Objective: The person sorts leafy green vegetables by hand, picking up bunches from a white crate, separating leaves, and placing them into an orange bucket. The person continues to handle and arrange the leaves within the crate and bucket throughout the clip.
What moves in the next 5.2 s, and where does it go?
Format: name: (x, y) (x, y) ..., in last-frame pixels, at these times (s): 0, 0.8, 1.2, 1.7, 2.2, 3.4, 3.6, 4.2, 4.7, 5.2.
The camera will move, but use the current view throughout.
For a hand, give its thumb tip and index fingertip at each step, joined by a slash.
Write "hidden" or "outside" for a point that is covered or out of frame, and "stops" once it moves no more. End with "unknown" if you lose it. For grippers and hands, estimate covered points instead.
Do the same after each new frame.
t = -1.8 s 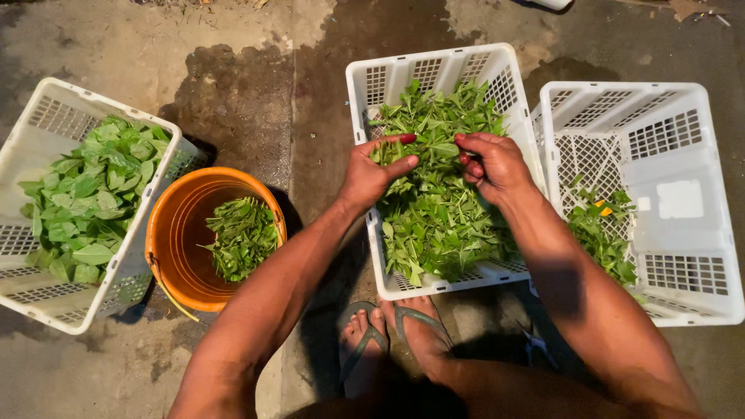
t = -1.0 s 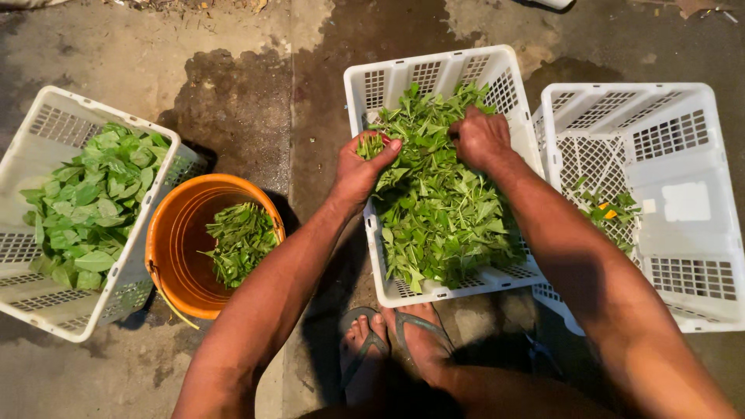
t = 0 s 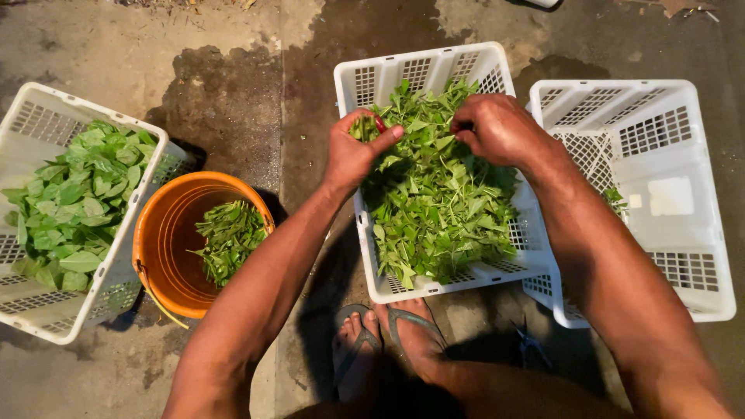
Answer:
bunch of leafy green stems: (368, 132) (365, 137) (370, 142) (359, 139) (358, 142) (361, 145) (360, 143) (379, 132) (340, 133) (345, 133)
left hand: (400, 132)/(386, 128) (394, 142)/(384, 135) (399, 147)/(388, 140) (387, 140)/(377, 134) (384, 143)/(375, 137) (388, 151)/(378, 139) (388, 157)/(376, 135) (406, 148)/(395, 112) (363, 131)/(357, 116) (368, 138)/(359, 112)
right hand: (461, 139)/(455, 130) (458, 176)/(463, 165) (443, 170)/(450, 162) (459, 181)/(455, 171) (477, 181)/(470, 177) (438, 169)/(434, 139) (406, 173)/(400, 155) (386, 118)/(388, 114) (387, 174)/(375, 171) (382, 182)/(383, 166)

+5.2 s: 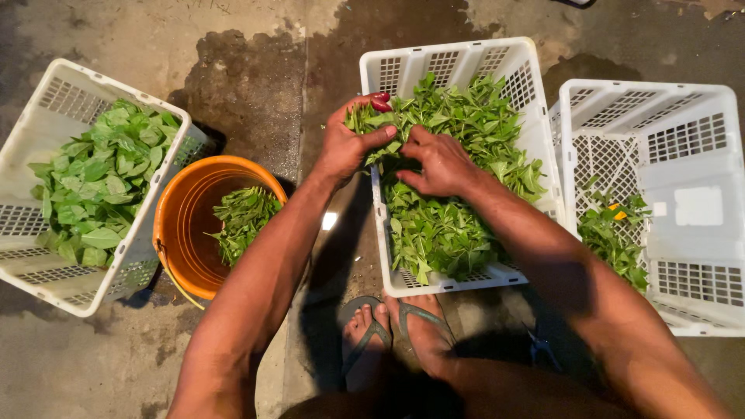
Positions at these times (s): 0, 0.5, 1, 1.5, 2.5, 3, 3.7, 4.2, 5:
bunch of leafy green stems: (371, 125) (381, 134) (394, 156) (376, 142) (400, 129) (364, 124) (378, 141) (352, 131) (396, 149)
left hand: (395, 131)/(388, 104) (401, 144)/(399, 116) (412, 168)/(413, 146) (388, 125)/(391, 132) (421, 121)/(420, 116) (380, 110)/(379, 110) (398, 134)/(396, 129) (370, 122)/(368, 120) (416, 154)/(415, 142)
right hand: (404, 177)/(406, 160) (428, 151)/(430, 143) (416, 164)/(418, 155) (468, 125)/(470, 125) (445, 134)/(435, 125) (419, 164)/(419, 145) (472, 144)/(467, 127) (408, 160)/(402, 123) (487, 160)/(485, 147)

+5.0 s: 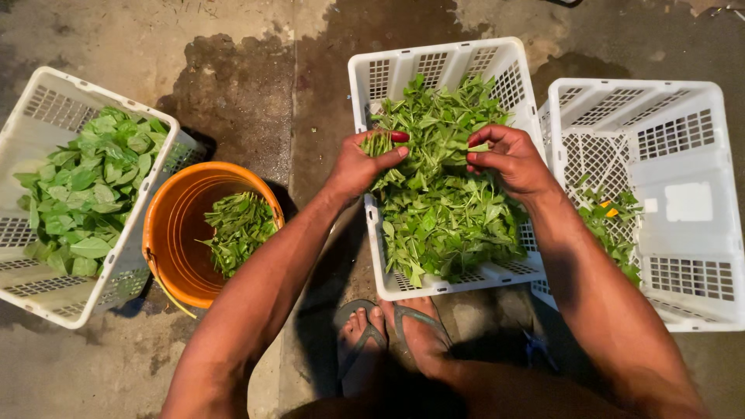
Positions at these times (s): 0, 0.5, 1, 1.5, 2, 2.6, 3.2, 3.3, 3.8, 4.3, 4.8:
bunch of leafy green stems: (383, 149) (410, 159) (400, 155) (385, 126) (323, 124) (336, 143) (356, 147) (359, 146) (388, 145) (387, 143) (374, 141)
leafy green sprig: hidden hidden hidden hidden hidden hidden (467, 175) (477, 171) (452, 146) (434, 167) hidden
left hand: (403, 153)/(402, 141) (430, 162)/(429, 155) (422, 155)/(419, 153) (405, 107)/(407, 102) (332, 101)/(330, 110) (356, 136)/(348, 132) (376, 145)/(373, 133) (380, 147)/(377, 134) (412, 144)/(411, 127) (404, 135)/(406, 132) (394, 131)/(391, 130)
right hand: (473, 157)/(471, 145) (471, 174)/(465, 155) (459, 165)/(451, 155) (421, 146)/(419, 142) (416, 175)/(418, 169) (419, 144)/(418, 138) (493, 171)/(496, 162) (499, 173)/(503, 166) (489, 169)/(488, 163) (453, 185)/(455, 183) (456, 199)/(453, 184)

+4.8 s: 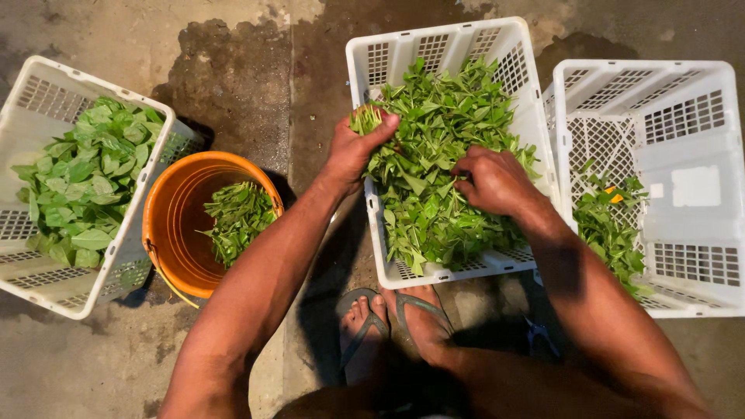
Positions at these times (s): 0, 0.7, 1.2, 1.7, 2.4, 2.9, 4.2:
bunch of leafy green stems: (374, 130) (383, 135) (333, 130) (329, 133) (321, 140) (337, 138) (333, 150)
left hand: (394, 120)/(390, 119) (403, 148)/(405, 119) (354, 121)/(342, 115) (349, 129)/(343, 115) (339, 135)/(336, 120) (354, 136)/(355, 116) (351, 144)/(346, 135)
right hand: (458, 189)/(455, 174) (409, 131)/(403, 122) (393, 186)/(394, 180) (438, 153)/(433, 150) (388, 122)/(386, 105) (425, 152)/(396, 136) (419, 115)/(416, 103)

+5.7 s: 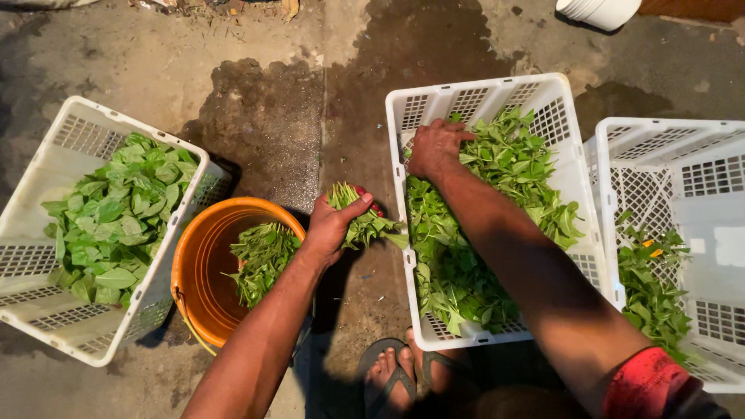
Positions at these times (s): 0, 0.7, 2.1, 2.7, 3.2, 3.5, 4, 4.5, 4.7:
bunch of leafy green stems: (360, 214) (358, 215) (362, 218) (361, 218) (364, 217) (371, 207) (387, 198) (402, 208) (409, 211)
left hand: (369, 197)/(367, 196) (372, 200)/(370, 199) (374, 203)/(371, 200) (372, 203)/(371, 201) (377, 201)/(375, 200) (386, 194)/(384, 192) (404, 189)/(398, 184) (423, 204)/(415, 195) (433, 222)/(421, 201)
right hand: (412, 165)/(432, 129) (428, 178)/(431, 165) (465, 215)/(458, 201) (466, 211)/(460, 201) (458, 173)/(449, 149) (484, 186)/(469, 147) (497, 332)/(489, 271) (550, 283)/(534, 257) (547, 282)/(530, 269)

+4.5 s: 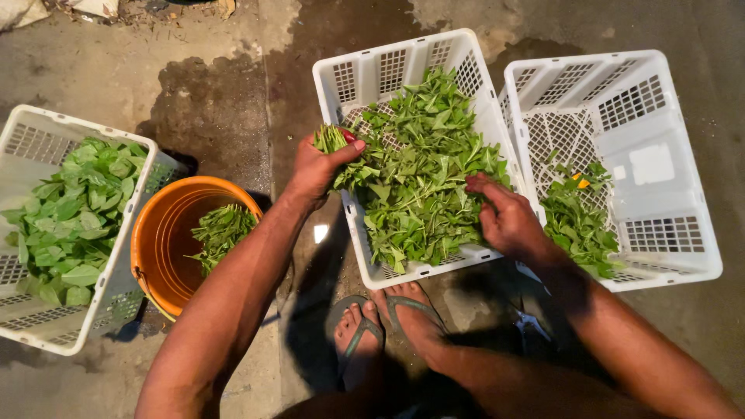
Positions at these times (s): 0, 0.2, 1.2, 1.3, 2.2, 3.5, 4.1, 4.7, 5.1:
bunch of leafy green stems: (342, 154) (349, 156) (388, 157) (385, 157) (364, 156) (397, 210) (399, 186) (432, 192) (429, 188)
left hand: (360, 147)/(353, 140) (371, 163)/(359, 145) (412, 154)/(414, 145) (409, 149)/(413, 146) (387, 154)/(379, 146) (420, 193)/(418, 193) (417, 169)/(413, 162) (455, 184)/(453, 167) (446, 171)/(450, 169)
right hand: (485, 208)/(467, 185) (481, 206)/(466, 197) (428, 179)/(428, 173) (424, 176)/(424, 171) (463, 221)/(462, 212) (420, 223)/(423, 210) (526, 214)/(521, 188) (528, 185)/(526, 182) (477, 197)/(472, 188)

